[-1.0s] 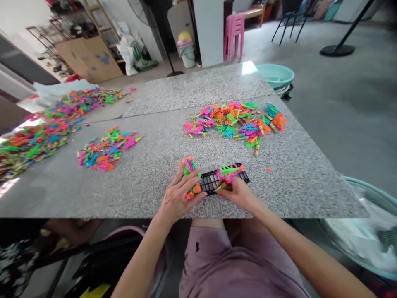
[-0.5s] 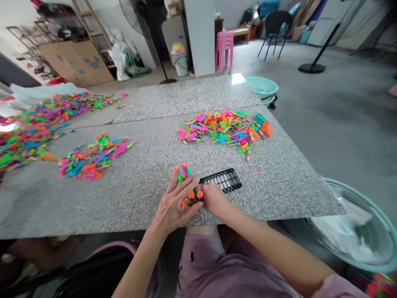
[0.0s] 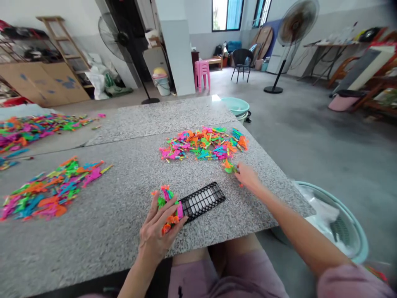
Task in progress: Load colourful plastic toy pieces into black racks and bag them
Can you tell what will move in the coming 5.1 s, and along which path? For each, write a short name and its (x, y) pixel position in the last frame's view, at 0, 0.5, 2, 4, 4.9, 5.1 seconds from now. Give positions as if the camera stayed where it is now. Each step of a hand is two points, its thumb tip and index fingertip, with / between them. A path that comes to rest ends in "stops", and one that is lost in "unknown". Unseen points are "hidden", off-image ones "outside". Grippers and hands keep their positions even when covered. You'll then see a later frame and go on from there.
black plastic grid rack: (195, 204) (189, 208) (193, 202) (193, 200) (186, 207) (190, 206)
green and orange toy pieces: (230, 167) (203, 183) (175, 202) hidden hidden hidden
pink toy pieces: hidden (220, 178) hidden (176, 206) stops
pink and blue toy pieces: hidden (221, 155) (221, 155) (221, 155) (192, 183) (184, 191)
left hand: (180, 215)/(179, 206) (180, 220)/(181, 208) (179, 213)/(179, 206) (177, 210)/(179, 194) (175, 216)/(178, 199) (176, 216)/(178, 199)
right hand: (237, 172)/(238, 168) (194, 196)/(195, 195) unknown

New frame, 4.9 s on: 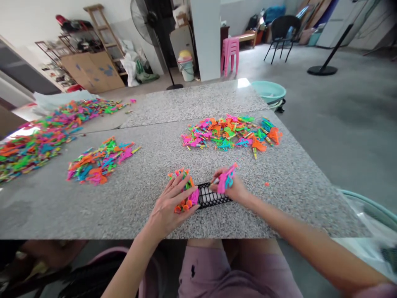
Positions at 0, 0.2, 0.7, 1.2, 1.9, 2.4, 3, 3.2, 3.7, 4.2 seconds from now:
black plastic grid rack: (206, 195) (210, 195) (211, 194) (208, 186) (208, 186) (209, 183) (207, 182) (207, 183) (204, 187) (207, 192)
pink and blue toy pieces: (213, 173) (205, 179) (194, 180) (193, 186) hidden hidden hidden hidden hidden hidden
orange toy pieces: (258, 145) (258, 145) (258, 145) (258, 140) (209, 186) (206, 190) (195, 192) (195, 191) (192, 197) (192, 197)
blue and pink toy pieces: hidden hidden hidden hidden (245, 144) (245, 144) (245, 144) (245, 144) (245, 144) (240, 161)
left hand: (195, 203)/(198, 187) (196, 202)/(199, 187) (195, 201)/(203, 185) (196, 198)/(200, 187) (199, 202)/(203, 188) (198, 200)/(203, 181) (198, 199)/(201, 176) (199, 197)/(200, 178) (194, 197)/(198, 184) (194, 203)/(199, 192)

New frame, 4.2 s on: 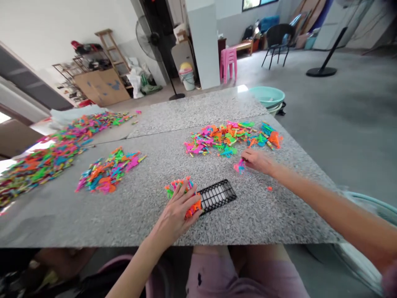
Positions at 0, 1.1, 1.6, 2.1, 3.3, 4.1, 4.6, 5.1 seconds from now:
blue and pink toy pieces: (240, 166) (194, 183) hidden hidden hidden hidden hidden hidden
blue and green toy pieces: hidden hidden (259, 139) (260, 149) (197, 200) stops
orange and blue toy pieces: hidden hidden hidden hidden (254, 141) (252, 151) (246, 154) (204, 184)
left hand: (197, 210)/(202, 199) (196, 205)/(203, 193) (195, 204)/(199, 193) (197, 207)/(201, 197) (199, 201)/(202, 188) (193, 207)/(198, 195) stops
right hand: (242, 164)/(239, 166) (194, 189)/(191, 187) (213, 178)/(211, 169) (261, 155)/(264, 156) (233, 174)/(226, 166) (252, 146)/(249, 149) (251, 155)/(248, 155) (200, 192)/(197, 190)

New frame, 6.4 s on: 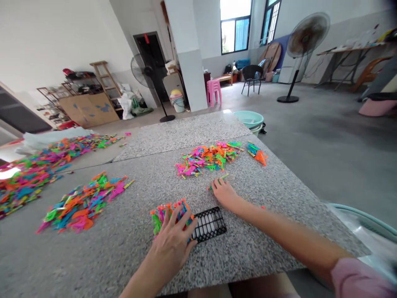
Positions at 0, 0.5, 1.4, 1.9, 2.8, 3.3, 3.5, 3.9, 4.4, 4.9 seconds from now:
teal and green toy pieces: (217, 182) (216, 187) (195, 228) (191, 229) (191, 229) hidden hidden hidden hidden hidden
green and orange toy pieces: hidden hidden (222, 166) (222, 158) (197, 203) (194, 210) (190, 204) (190, 212) (190, 212) hidden
green and blue toy pieces: hidden hidden hidden hidden (215, 166) (215, 166) (215, 166) (215, 166) (213, 177) (206, 224)
right hand: (219, 185)/(214, 179) (226, 196)/(224, 192) (197, 234)/(193, 232) (224, 172)/(216, 165) (194, 211)/(191, 212) (192, 210)/(187, 208) (190, 210)/(187, 209) (199, 192)/(193, 188) (226, 175)/(224, 176) (201, 235)/(202, 235)

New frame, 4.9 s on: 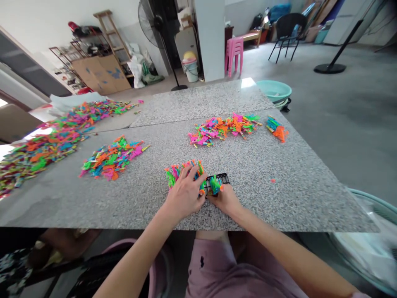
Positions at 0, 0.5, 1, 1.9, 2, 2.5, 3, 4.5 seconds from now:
green and blue toy pieces: (214, 185) (205, 181) (205, 183) (205, 183) (205, 183) hidden hidden hidden
green and pink toy pieces: hidden hidden (226, 141) (205, 168) (209, 170) (203, 172) hidden hidden
right hand: (207, 194)/(208, 194) (210, 182)/(209, 179) (226, 154)/(226, 152) (208, 176)/(203, 173) (207, 176)/(203, 174) (203, 175)/(200, 176) unknown

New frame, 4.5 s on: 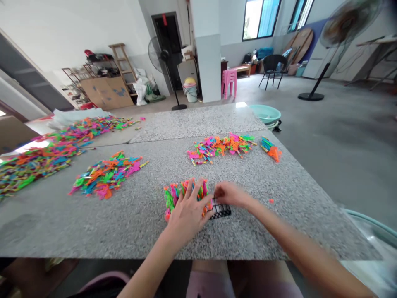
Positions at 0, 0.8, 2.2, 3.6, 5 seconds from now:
orange toy guns: (274, 153) (274, 153) (264, 172) (263, 179) (263, 179)
blue toy gun: hidden hidden (267, 157) (267, 157) (265, 202)
left hand: (210, 210)/(213, 197) (183, 174)/(187, 165) unknown
right hand: (216, 198)/(211, 193) (186, 177)/(188, 161) (259, 174)/(262, 160) outside/(384, 207) (268, 207)/(262, 199)

